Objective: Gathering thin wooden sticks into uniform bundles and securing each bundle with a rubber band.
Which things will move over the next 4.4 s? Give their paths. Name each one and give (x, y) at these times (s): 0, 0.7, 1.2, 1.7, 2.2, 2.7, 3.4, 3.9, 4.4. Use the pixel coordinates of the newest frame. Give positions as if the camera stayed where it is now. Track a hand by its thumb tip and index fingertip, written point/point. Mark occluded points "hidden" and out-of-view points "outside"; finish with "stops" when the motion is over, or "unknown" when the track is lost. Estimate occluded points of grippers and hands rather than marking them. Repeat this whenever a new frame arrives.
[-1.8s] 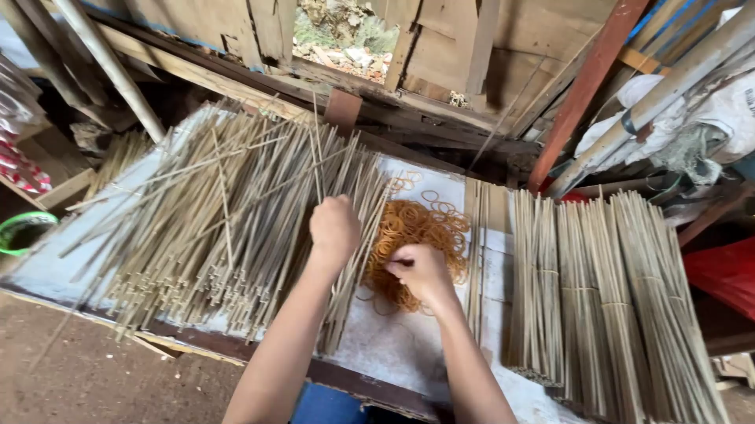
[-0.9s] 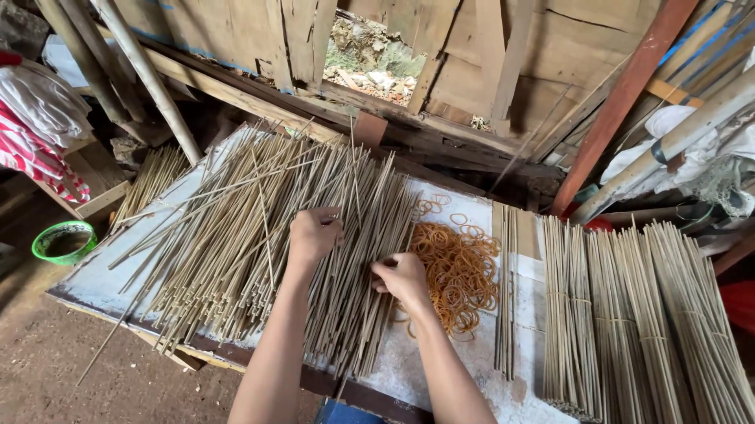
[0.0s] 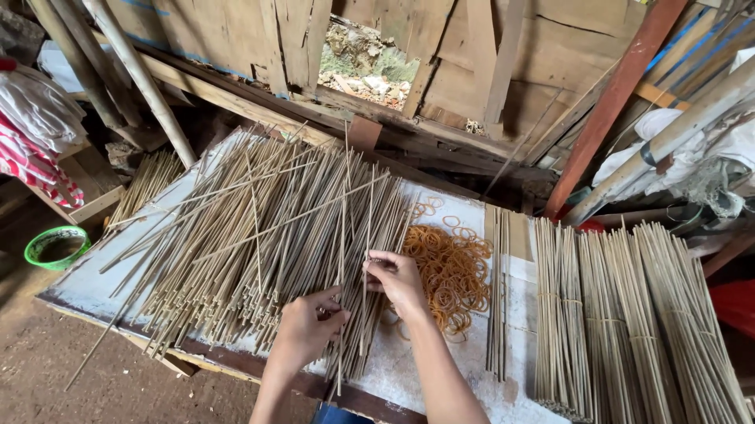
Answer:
thin wooden sticks: (367, 259) (388, 262) (457, 263) (503, 283) hidden hidden hidden hidden hidden
thin wooden sticks: hidden hidden hidden hidden hidden (393, 277) (421, 268) (519, 282) (519, 288)
left hand: (346, 315)/(341, 288) (376, 277)/(371, 258) (460, 299)/(465, 284) (490, 309)/(494, 294) (374, 299)/(372, 295) (366, 302)/(375, 305) (413, 307)/(418, 295) (495, 318)/(505, 320) (507, 317)/(508, 328)
right hand: (366, 267)/(367, 253) (388, 267)/(390, 260) (454, 275)/(455, 267) (508, 300)/(510, 294) (392, 282)/(394, 278) (392, 282)/(400, 272) (421, 281)/(419, 269) (511, 299)/(508, 297) (514, 310)/(516, 314)

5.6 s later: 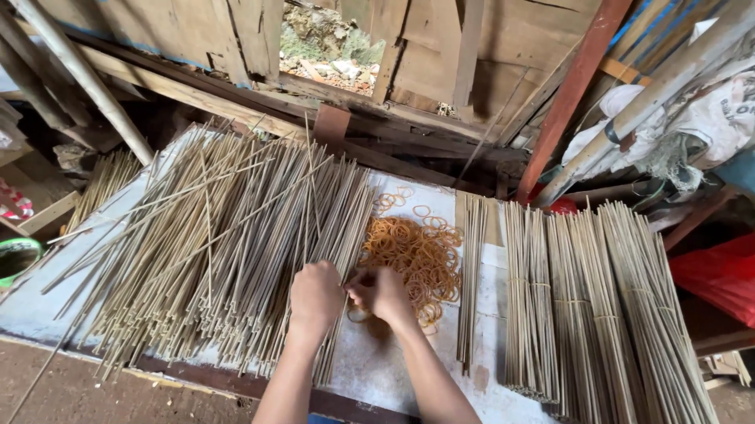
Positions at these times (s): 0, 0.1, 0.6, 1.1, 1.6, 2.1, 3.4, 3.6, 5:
thin wooden sticks: hidden hidden (352, 280) (367, 257) (414, 259) (471, 279) hidden hidden hidden
thin wooden sticks: hidden hidden hidden hidden hidden hidden (349, 276) (350, 276) (457, 279)
left hand: (335, 287)/(332, 288) (330, 293)/(327, 296) (326, 296)/(328, 296) (339, 291)/(339, 301) (420, 290)/(418, 289) (465, 300)/(466, 297) (323, 296)/(335, 298) (331, 301)/(338, 296) (413, 297)/(433, 307)
right hand: (352, 289)/(351, 288) (340, 288)/(349, 285) (350, 288)/(364, 278) (362, 275)/(367, 258) (417, 275)/(419, 258) (471, 282)/(476, 275) (349, 289)/(354, 284) (350, 291)/(357, 283) (451, 301)/(451, 286)

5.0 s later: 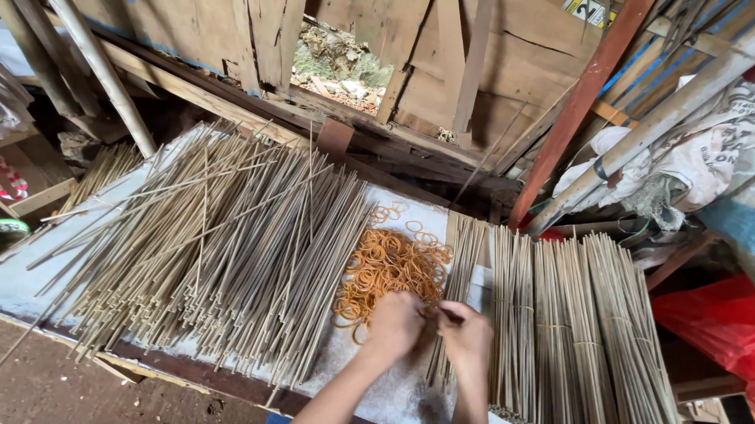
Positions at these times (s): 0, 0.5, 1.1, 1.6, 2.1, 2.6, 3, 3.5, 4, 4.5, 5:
thin wooden sticks: hidden (334, 289) (337, 289) (339, 287) (380, 280) (461, 299) hidden hidden hidden hidden hidden
thin wooden sticks: hidden hidden hidden hidden hidden hidden hidden (332, 289) (342, 278) (363, 272) (458, 299)
left hand: (401, 310)/(419, 323) (301, 305)/(316, 299) (325, 305)/(328, 312) (334, 303)/(330, 298) (375, 320)/(381, 284) (449, 319)/(452, 335) (350, 295)/(351, 299) (299, 315)/(316, 305) (336, 310)/(339, 304) (353, 301)/(353, 294) (433, 330)/(444, 334)
right hand: (438, 318)/(439, 303) (337, 297)/(334, 300) (335, 298)/(342, 293) (339, 298)/(343, 284) (382, 293)/(379, 282) (455, 309)/(459, 301) (392, 301)/(392, 294) (334, 301)/(338, 288) (345, 289)/(348, 271) (361, 290)/(366, 272) (449, 313)/(457, 301)

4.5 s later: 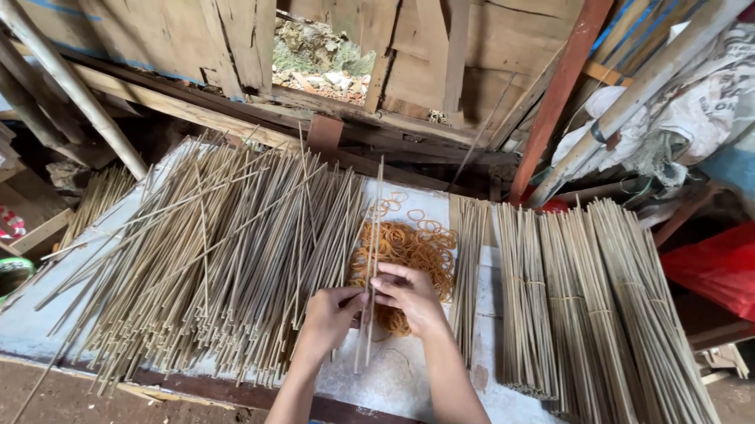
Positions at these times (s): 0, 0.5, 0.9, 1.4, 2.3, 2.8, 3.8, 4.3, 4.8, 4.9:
thin wooden sticks: (372, 266) (469, 280) hidden hidden hidden hidden hidden hidden hidden hidden
thin wooden sticks: hidden hidden hidden (334, 283) (408, 265) (469, 293) hidden hidden hidden hidden
thin wooden sticks: hidden hidden hidden hidden hidden hidden (329, 289) (333, 285) (359, 272) (367, 271)
left hand: (366, 297)/(365, 289) (448, 314)/(460, 316) (392, 308)/(420, 317) (309, 305)/(321, 299) (411, 312)/(412, 313) (466, 324)/(461, 320) (318, 301)/(316, 299) (321, 302)/(324, 301) (357, 302)/(356, 290) (370, 306)/(367, 290)
right hand: (373, 285)/(375, 266) (463, 295)/(469, 282) (451, 281)/(456, 273) (328, 290)/(338, 289) (407, 288)/(413, 271) (463, 308)/(472, 299) (331, 310)/(342, 298) (334, 311)/(341, 302) (355, 287)/(356, 276) (364, 286)/(366, 273)

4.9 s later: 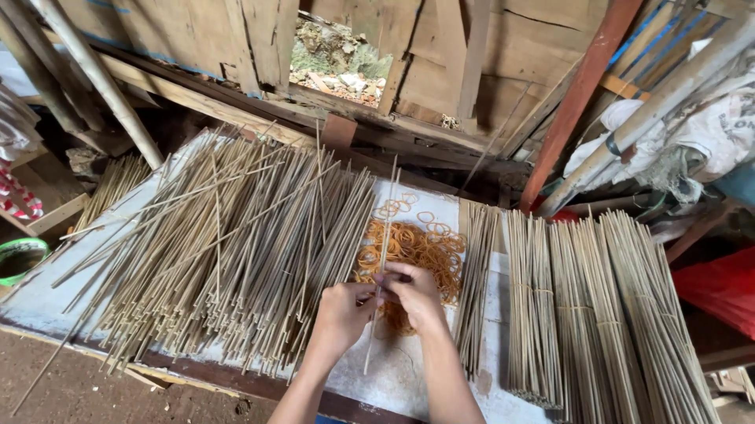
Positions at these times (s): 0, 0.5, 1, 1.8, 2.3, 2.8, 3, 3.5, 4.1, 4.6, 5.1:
thin wooden sticks: (381, 266) (475, 288) hidden hidden hidden hidden hidden hidden hidden hidden hidden
thin wooden sticks: hidden hidden hidden (346, 266) (461, 271) (471, 287) (466, 285) hidden hidden hidden hidden
thin wooden sticks: hidden hidden hidden hidden hidden hidden hidden (336, 268) (337, 261) (355, 271) (416, 257)
left hand: (382, 300)/(380, 285) (462, 315)/(470, 320) (371, 289)/(374, 286) (339, 304)/(334, 296) (442, 316)/(450, 321) (456, 323)/(466, 303) (445, 313)/(454, 309) (329, 276)/(328, 273) (330, 278)/(326, 276) (352, 294)/(347, 285) (411, 296)/(418, 283)
right hand: (378, 281)/(380, 269) (469, 297)/(475, 289) (413, 277)/(416, 273) (343, 286)/(353, 271) (461, 292)/(462, 274) (469, 296)/(478, 289) (467, 279)/(475, 272) (336, 292)/(339, 288) (336, 283)/(345, 273) (354, 280)/(361, 266) (415, 285)/(418, 270)

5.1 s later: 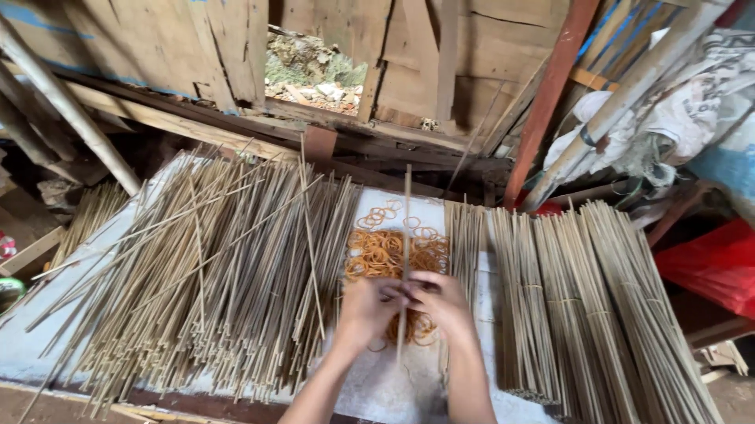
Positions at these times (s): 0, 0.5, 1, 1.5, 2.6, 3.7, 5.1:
thin wooden sticks: (405, 261) (455, 289) hidden hidden hidden hidden hidden
thin wooden sticks: (310, 241) (310, 241) (302, 237) (311, 254) (432, 285) hidden hidden
thin wooden sticks: hidden hidden hidden hidden hidden (322, 286) (462, 294)
left hand: (403, 301)/(409, 288) (439, 318)/(450, 322) (303, 292)/(301, 285) (323, 290)/(321, 293) (429, 340)/(445, 323) (297, 305)/(295, 303) (449, 343)/(455, 326)
right hand: (406, 290)/(408, 274) (459, 305)/(462, 293) (317, 297)/(319, 290) (332, 300)/(325, 285) (435, 323)/(439, 304) (321, 301)/(318, 299) (456, 292)/(461, 286)

